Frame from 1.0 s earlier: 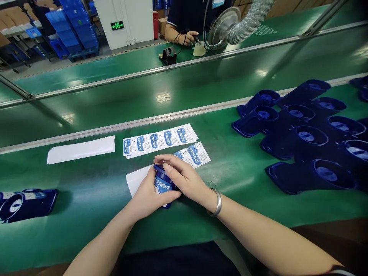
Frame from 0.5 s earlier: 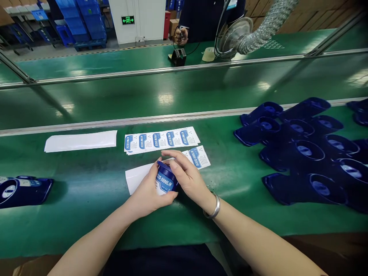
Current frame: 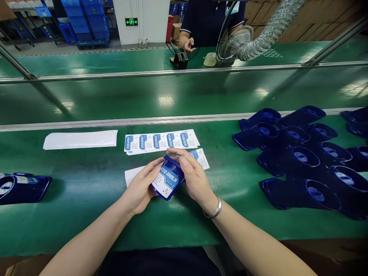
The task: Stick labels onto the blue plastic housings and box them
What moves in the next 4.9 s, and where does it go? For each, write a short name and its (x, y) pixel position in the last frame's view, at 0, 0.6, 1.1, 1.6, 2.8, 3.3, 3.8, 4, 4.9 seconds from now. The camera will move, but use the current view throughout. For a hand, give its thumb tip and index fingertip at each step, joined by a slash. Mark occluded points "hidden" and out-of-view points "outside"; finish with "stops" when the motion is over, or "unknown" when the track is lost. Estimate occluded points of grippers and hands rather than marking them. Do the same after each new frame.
blue plastic housing: (168, 177) (167, 173) (166, 170) (90, 193) hidden hidden hidden hidden hidden
blue and white label: hidden hidden hidden hidden (301, 109) (334, 137) (261, 101) (230, 85) (342, 52)
blue plastic housing: (300, 194) (300, 194) (300, 194) (300, 194) (300, 194) (267, 172) (245, 141) (232, 126) (239, 118)
left hand: (161, 166)/(164, 159) (170, 185)/(153, 151) (168, 183)/(152, 155) (95, 193)/(82, 173) (171, 179)/(172, 157) (173, 180)/(173, 157) (173, 180)/(175, 160) (172, 179)/(176, 160) (173, 178)/(179, 159)
right hand: (180, 159)/(168, 151) (182, 159)/(167, 151) (186, 156)/(170, 151) (179, 160)/(165, 157) (279, 141)/(298, 115) (268, 162)/(328, 148) (228, 136)/(255, 110) (213, 121)/(233, 93) (288, 88)/(331, 68)

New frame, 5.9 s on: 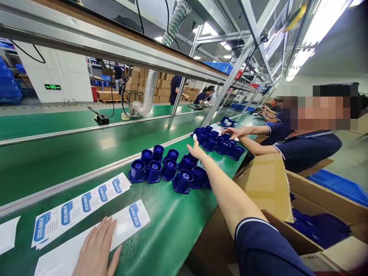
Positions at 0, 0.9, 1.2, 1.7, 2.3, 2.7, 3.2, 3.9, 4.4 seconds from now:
blue plastic housing: (183, 181) (183, 181) (183, 181) (183, 181) (183, 181) (183, 181) (180, 197) (70, 224) (74, 241)
blue and white label: (195, 138) (192, 129) (202, 150) (185, 150) (181, 142) (194, 137) (189, 165) (83, 186) (118, 212)
blue plastic housing: (198, 178) (198, 178) (197, 177) (188, 174) (191, 184) stops
left hand: (119, 246)/(116, 220) (119, 246)/(117, 221) (119, 247)/(116, 222) (119, 247)/(116, 224) (118, 247)/(115, 222) (118, 247)/(113, 221) (112, 244)/(106, 221) (61, 218)/(73, 204) (67, 237)/(89, 224)
right hand: (186, 146)/(192, 144) (181, 143)/(193, 133) (191, 160)/(203, 153) (184, 160)/(187, 149) (181, 149)/(184, 143) (188, 151)/(197, 140) (177, 189)/(191, 170) outside/(82, 200) (116, 207)/(123, 202)

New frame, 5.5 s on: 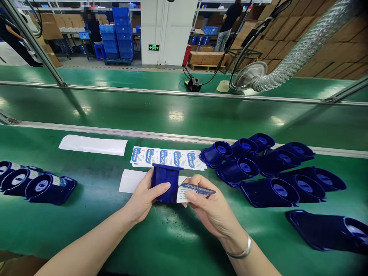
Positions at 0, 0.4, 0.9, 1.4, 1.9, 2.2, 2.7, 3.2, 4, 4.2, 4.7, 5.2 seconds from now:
blue plastic housing: (165, 183) (164, 180) (165, 181) (166, 182) (166, 181) (165, 182) (165, 180) (165, 179) (164, 179) (160, 181) stops
blue and white label: (194, 191) (186, 192) (185, 188) (184, 188) (184, 187) (184, 187) (184, 188) (183, 187) (182, 186) (177, 190) (183, 184) (174, 184)
left hand: (169, 182)/(167, 168) (166, 180)/(165, 166) (165, 180)/(163, 164) (166, 181)/(162, 163) (166, 180)/(163, 163) (168, 183)/(163, 164) (174, 190)/(165, 166) (174, 189)/(166, 167) (173, 187)/(161, 164) (165, 176)/(157, 164) (174, 191)/(164, 165) (163, 179)/(159, 164)
right hand: (185, 193)/(192, 193) (177, 193)/(183, 192) (177, 190)/(180, 186) (177, 189)/(181, 185) (177, 190)/(180, 185) (177, 189)/(180, 185) (177, 189)/(179, 185) (178, 187)/(178, 185) (178, 187)/(177, 184) (172, 190)/(172, 186) (181, 185)/(178, 184) (190, 179)/(187, 187)

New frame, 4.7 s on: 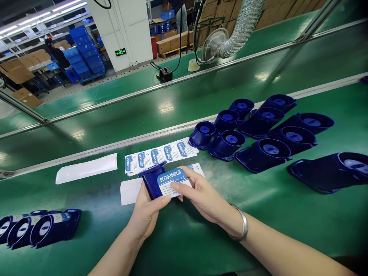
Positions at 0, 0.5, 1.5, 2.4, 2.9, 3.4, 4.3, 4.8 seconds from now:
blue plastic housing: (155, 182) (154, 183) (162, 192) (160, 186) (173, 196) (177, 191) (172, 202) (173, 193)
blue and white label: (173, 182) (167, 185) (165, 197) (160, 191) (170, 200) (174, 193) (169, 205) (169, 196)
left hand: (167, 193)/(155, 168) (155, 184)/(151, 168) (153, 193)/(159, 177) (147, 181)/(165, 177) (162, 183)/(189, 201) (176, 201)/(177, 180) (164, 185)/(173, 182) (182, 205)/(173, 179)
right hand: (169, 185)/(171, 183) (175, 177)/(181, 183) (174, 182)/(184, 197) (180, 173)/(178, 170) (182, 173)/(167, 165) (184, 173)/(183, 158) (186, 205)/(174, 172) (187, 187)/(173, 170)

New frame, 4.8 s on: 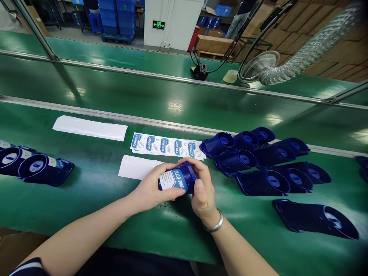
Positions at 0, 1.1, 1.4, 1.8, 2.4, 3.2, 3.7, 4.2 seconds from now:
blue plastic housing: (177, 179) (174, 179) (176, 181) (172, 188) (170, 186) (171, 181) (174, 178) (174, 176)
blue and white label: (173, 181) (169, 179) (171, 183) (167, 189) (166, 189) (167, 181) (169, 178) (170, 176)
left hand: (186, 192)/(178, 168) (184, 190)/(176, 167) (183, 198)/(177, 166) (173, 170)/(176, 171) (178, 176)/(175, 171) (181, 178)/(174, 170) (182, 192)/(170, 168) (183, 189)/(168, 161)
right hand: (196, 180)/(186, 160) (191, 183)/(183, 163) (194, 185)/(185, 163) (187, 198)/(180, 171) (183, 193)/(179, 169) (187, 182)/(180, 163) (189, 178)/(183, 161) (190, 174)/(184, 158)

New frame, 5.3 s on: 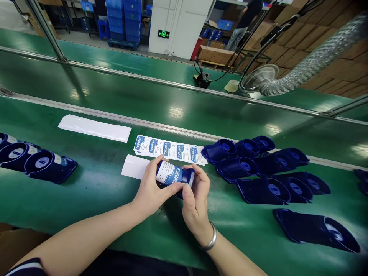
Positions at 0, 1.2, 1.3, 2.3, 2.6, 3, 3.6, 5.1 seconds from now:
blue plastic housing: (175, 177) (172, 177) (171, 177) (167, 180) (167, 179) (167, 180) (173, 176) (177, 180)
blue and white label: (169, 174) (166, 173) (167, 174) (163, 175) (160, 174) (158, 174) (168, 171) (171, 178)
left hand: (181, 182)/(163, 156) (173, 173)/(167, 155) (164, 165)/(166, 156) (162, 162)/(165, 155) (167, 166)/(167, 156) (171, 172)/(167, 156) (178, 179)/(170, 153) (181, 192)/(176, 167)
right hand: (184, 185)/(190, 166) (167, 197)/(191, 173) (166, 198)/(190, 174) (159, 200)/(187, 178) (158, 200)/(184, 182) (158, 199)/(177, 191) (172, 192)/(193, 166) (187, 184)/(192, 161)

